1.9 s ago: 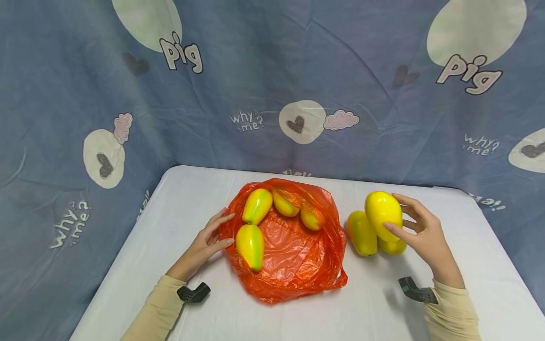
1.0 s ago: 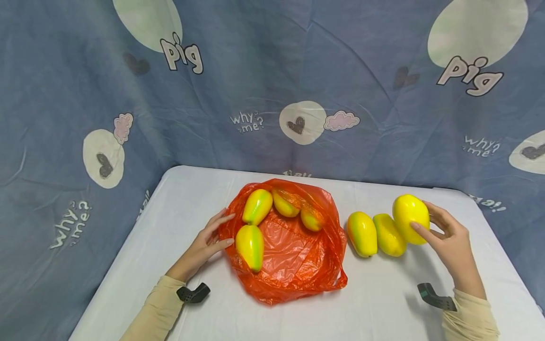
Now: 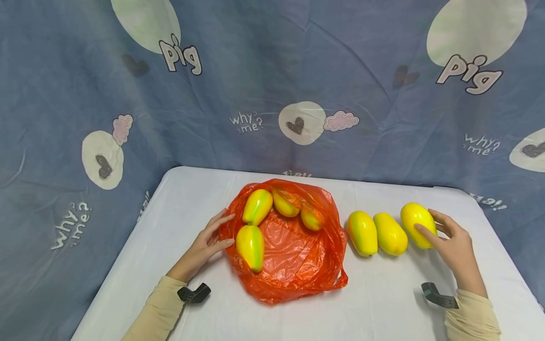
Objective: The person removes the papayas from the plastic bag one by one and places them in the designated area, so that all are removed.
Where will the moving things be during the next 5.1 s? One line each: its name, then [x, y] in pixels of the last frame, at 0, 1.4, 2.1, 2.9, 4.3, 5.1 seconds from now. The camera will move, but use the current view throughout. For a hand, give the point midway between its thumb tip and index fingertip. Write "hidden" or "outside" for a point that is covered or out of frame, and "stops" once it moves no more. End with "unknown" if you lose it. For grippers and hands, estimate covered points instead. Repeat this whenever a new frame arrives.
right hand: [413, 216] [408, 221] [408, 221] [413, 219] [348, 203] [294, 206]

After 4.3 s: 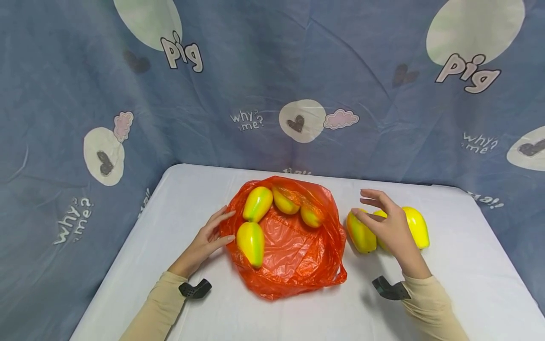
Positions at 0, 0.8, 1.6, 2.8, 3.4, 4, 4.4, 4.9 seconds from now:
yellow papaya with green stripe: [250, 244] [250, 244] [250, 244] [250, 246] [251, 247] [255, 241] [262, 234] [275, 224]
right hand: [347, 200] [294, 203] [257, 215] [237, 236] [237, 239] [242, 235] [250, 227] [264, 217]

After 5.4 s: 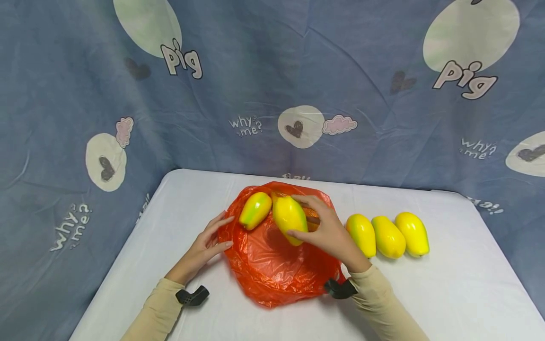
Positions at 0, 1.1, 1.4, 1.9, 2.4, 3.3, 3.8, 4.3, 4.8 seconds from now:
yellow papaya with green stripe: [290, 220] [336, 210] [352, 208] [377, 206] [394, 208] [428, 217] [444, 222] [448, 226] [443, 232]
right hand: [281, 214] [330, 203] [346, 202] [371, 201] [389, 203] [424, 210] [440, 216] [443, 220] [438, 224]

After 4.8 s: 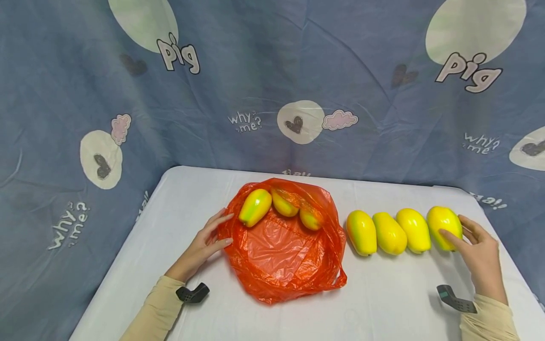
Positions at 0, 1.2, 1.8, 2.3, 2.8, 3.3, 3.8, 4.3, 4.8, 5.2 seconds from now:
right hand: [440, 220] [436, 223] [438, 222] [441, 217] [412, 210] [375, 208] [341, 207] [316, 209] [292, 209] [271, 209]

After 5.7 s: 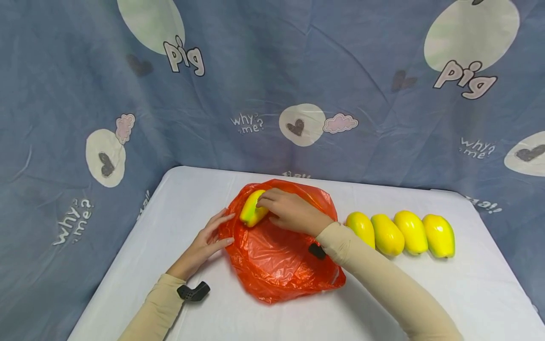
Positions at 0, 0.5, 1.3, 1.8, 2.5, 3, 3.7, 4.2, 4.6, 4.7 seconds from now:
yellow papaya with green stripe: [254, 208] [254, 210] [254, 218] [253, 224] [253, 229] [259, 223] [269, 217] [284, 215] [302, 216] [305, 219]
right hand: [256, 211] [249, 208] [245, 216] [243, 224] [246, 229] [252, 224] [262, 218] [279, 216] [297, 220] [301, 222]

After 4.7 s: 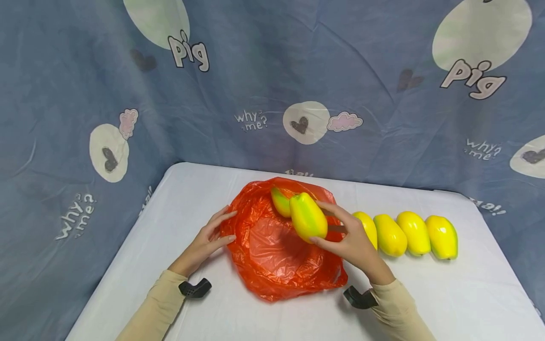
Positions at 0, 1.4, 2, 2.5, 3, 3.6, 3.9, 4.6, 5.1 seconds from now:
yellow papaya with green stripe: [308, 218] [358, 261] [375, 276] [379, 284] [380, 285] [378, 282] stops
right hand: [304, 220] [355, 261] [369, 274] [372, 281] stops

